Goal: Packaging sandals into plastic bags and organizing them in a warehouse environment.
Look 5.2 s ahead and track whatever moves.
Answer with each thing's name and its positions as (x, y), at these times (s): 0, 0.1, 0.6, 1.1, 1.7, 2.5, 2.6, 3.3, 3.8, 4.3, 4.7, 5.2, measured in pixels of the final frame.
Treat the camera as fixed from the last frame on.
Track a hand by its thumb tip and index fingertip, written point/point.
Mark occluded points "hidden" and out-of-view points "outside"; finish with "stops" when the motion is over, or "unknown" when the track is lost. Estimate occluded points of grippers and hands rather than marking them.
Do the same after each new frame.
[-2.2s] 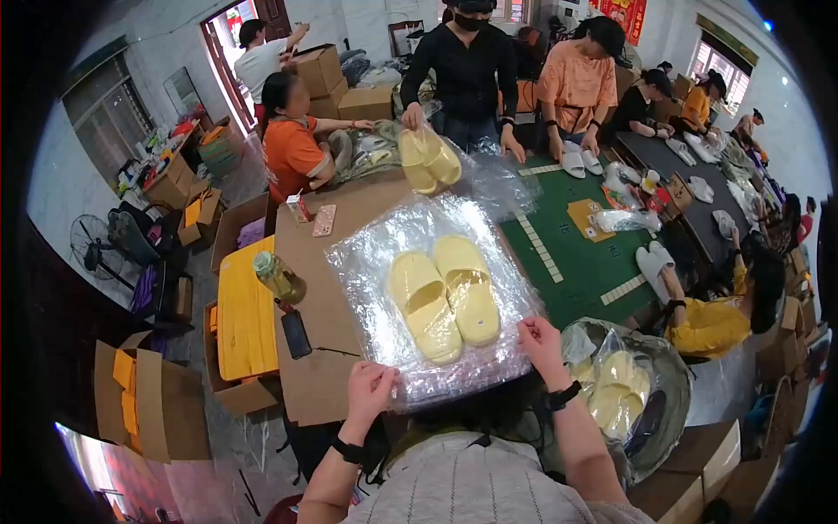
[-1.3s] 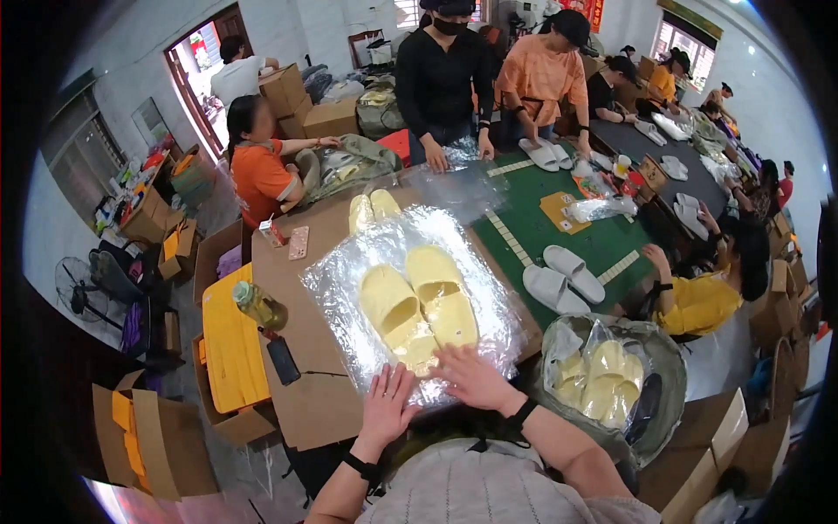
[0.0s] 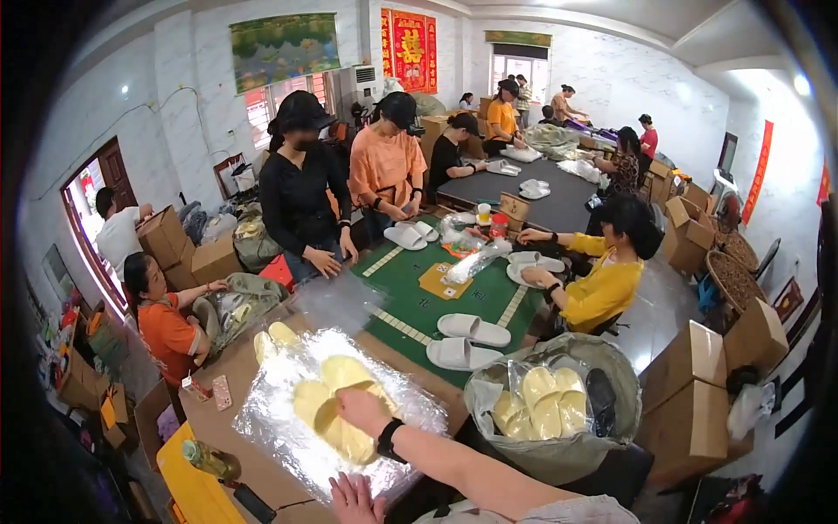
bagged pair of yellow sandals: (340, 406) (354, 394) (512, 351) (573, 397) (552, 402) stops
pair of white sandals: (467, 342) (467, 342) (467, 342) (467, 342) (470, 331) (419, 302) (390, 309) (370, 371) (378, 411) (419, 402) (435, 405) (412, 431)
left hand: (379, 500)/(358, 477) (382, 499)/(359, 476) (381, 498)/(359, 474) (382, 499)/(360, 475) (378, 505)/(355, 483) (390, 498)/(367, 478) (390, 495)/(367, 474) (391, 492)/(367, 472) (374, 492)/(355, 482) (380, 469)/(362, 453) (373, 459)/(361, 448) (354, 449)/(353, 447)
right hand: (340, 403)/(342, 403) (352, 390)/(357, 389) (516, 355)/(523, 353) (581, 407)/(591, 408) (500, 354)/(501, 344) (447, 308)/(443, 299) (424, 313)/(415, 298) (378, 358)/(390, 357) (395, 416)/(406, 416) (438, 410)/(448, 410) (482, 405)/(488, 406) (470, 432)/(474, 424)

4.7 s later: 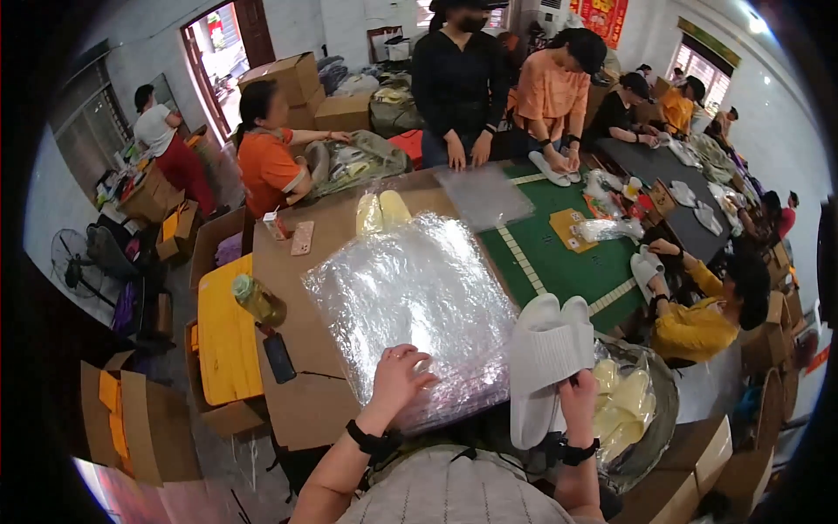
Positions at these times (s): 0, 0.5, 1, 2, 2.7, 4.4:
pair of white sandals: (550, 363) (522, 380) (498, 389) (427, 356) (397, 354) (397, 354)
clear plastic bag: (412, 308) (407, 312) (404, 311) (413, 319) (414, 314) (425, 326)
left hand: (431, 374)/(425, 358) (418, 356)/(417, 353) (450, 391)/(429, 351) (447, 406)/(464, 397) (356, 371)/(333, 350) (401, 405)/(398, 380)
right hand: (561, 374)/(564, 377) (536, 395)/(544, 389) (502, 398)/(514, 395) (441, 347)/(453, 348) (413, 387)/(411, 366) (499, 342)/(494, 334)

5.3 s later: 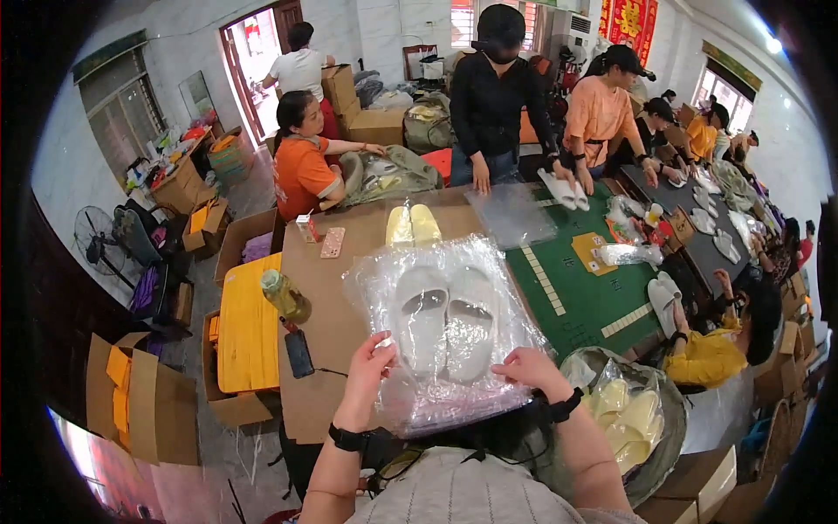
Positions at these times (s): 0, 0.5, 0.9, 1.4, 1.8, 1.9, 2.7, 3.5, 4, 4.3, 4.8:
pair of white sandals: (445, 322) (449, 315) (452, 321) (452, 322) (453, 317) (454, 316) (443, 313) (456, 308) (643, 393) (610, 425) (609, 409)
clear plastic bag: (443, 327) (448, 324) (450, 329) (449, 328) (448, 323) (449, 322) (442, 319) (448, 314) (641, 400) (610, 427) (609, 409)
left hand: (391, 346)/(389, 335) (391, 364)/(388, 351) (403, 383)/(404, 380) (397, 378)/(396, 373) (402, 373)/(403, 373) (402, 374)/(403, 375) (411, 389)/(407, 383) (408, 380)/(404, 353) (420, 387)/(411, 359) stops
right hand: (495, 363)/(507, 366) (524, 329)/(521, 334) (527, 351)/(527, 346) (538, 355)/(534, 339) (548, 344)/(547, 344) (547, 345)/(546, 345) (449, 311)/(465, 307) (449, 307)/(452, 310) (637, 399)/(641, 405) (599, 447)/(604, 445) (616, 382)/(616, 384)

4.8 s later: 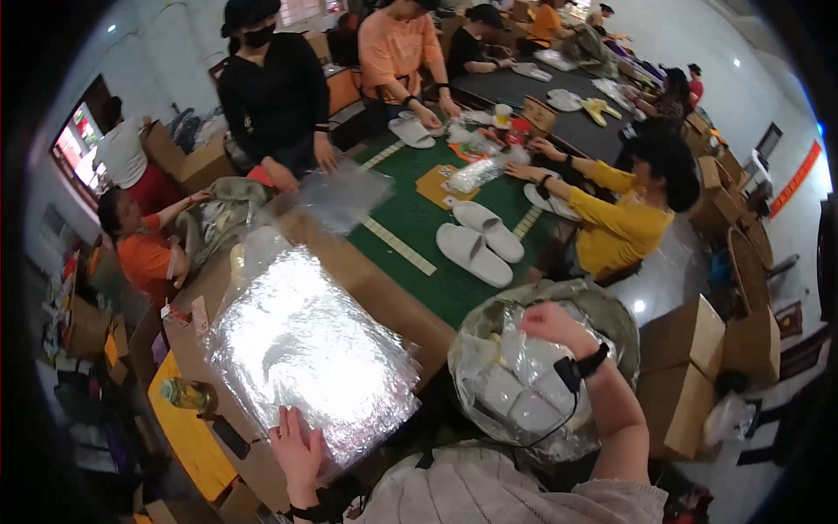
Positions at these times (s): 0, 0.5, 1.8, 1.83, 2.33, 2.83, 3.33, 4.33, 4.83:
pair of white sandals: (481, 242) (478, 243) (301, 377) (305, 365) (386, 306) (445, 378) (434, 389) (389, 439) (418, 431)
left hand: (317, 433)/(292, 410) (323, 445)/(297, 423) (333, 426)/(308, 408) (332, 425)/(306, 407) (330, 421)/(302, 401) (346, 446)/(327, 410) (350, 436)/(331, 413) (315, 407)/(315, 401) (345, 413)/(335, 399)
right hand: (522, 331)/(524, 330) (480, 259)/(487, 241) (310, 366)/(315, 360) (312, 357)/(317, 351) (409, 306)/(416, 303) (472, 376)/(473, 362) (462, 384)/(463, 364) (432, 440)/(414, 427) (455, 426)/(440, 408)

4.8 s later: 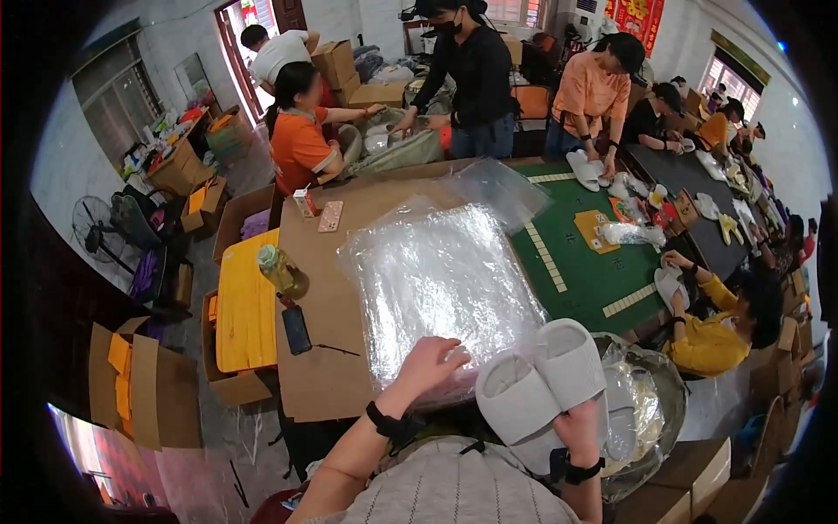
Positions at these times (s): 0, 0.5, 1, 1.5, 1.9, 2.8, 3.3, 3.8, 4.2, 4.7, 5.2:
pair of white sandals: (542, 390) (511, 396) (512, 398) (509, 386) (496, 389) (441, 285) (444, 298) stops
left hand: (465, 357)/(456, 343) (452, 359)/(449, 352) (461, 350)/(461, 345) (462, 348)/(462, 343) (470, 355)/(469, 348) (435, 366)/(439, 358) (427, 355)/(428, 327) (368, 371)/(375, 350) (394, 395)/(403, 387) (398, 353)/(395, 363) (399, 347)/(392, 354)
right hand: (552, 408)/(552, 385) (522, 416)/(523, 399) (520, 410)/(521, 396) (506, 395)/(512, 391) (503, 390)/(511, 389) (443, 283)/(460, 276) (506, 356)/(500, 338) (535, 359)/(521, 343) (522, 375)/(513, 369) (517, 337)/(521, 343) (449, 378)/(446, 358)

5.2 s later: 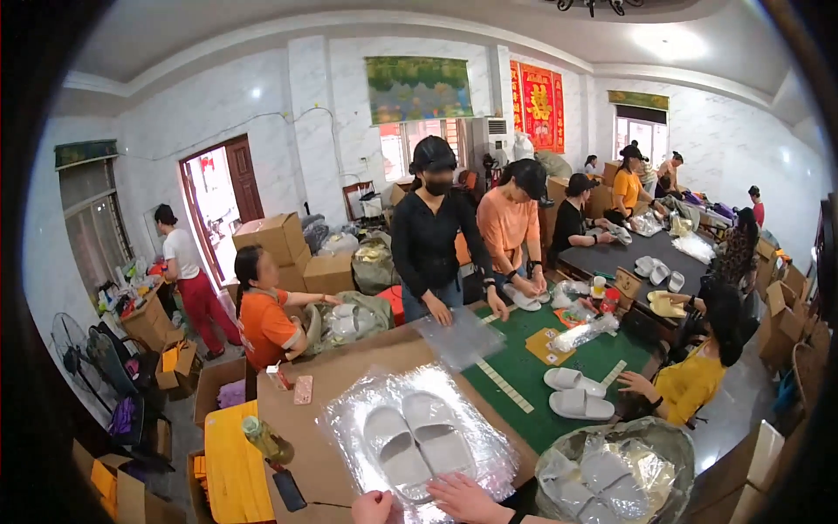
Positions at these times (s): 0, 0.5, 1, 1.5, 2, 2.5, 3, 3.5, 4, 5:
left hand: (389, 493)/(384, 500) (433, 513)/(423, 490) stops
right hand: (441, 510)/(434, 495) (443, 506)/(434, 493) (471, 494)/(461, 478) (432, 499)/(423, 481) (466, 486)/(461, 467) (441, 504)/(442, 479) (468, 486)/(468, 464) (437, 508)/(435, 485) (452, 476)/(454, 459) (413, 447)/(423, 446)

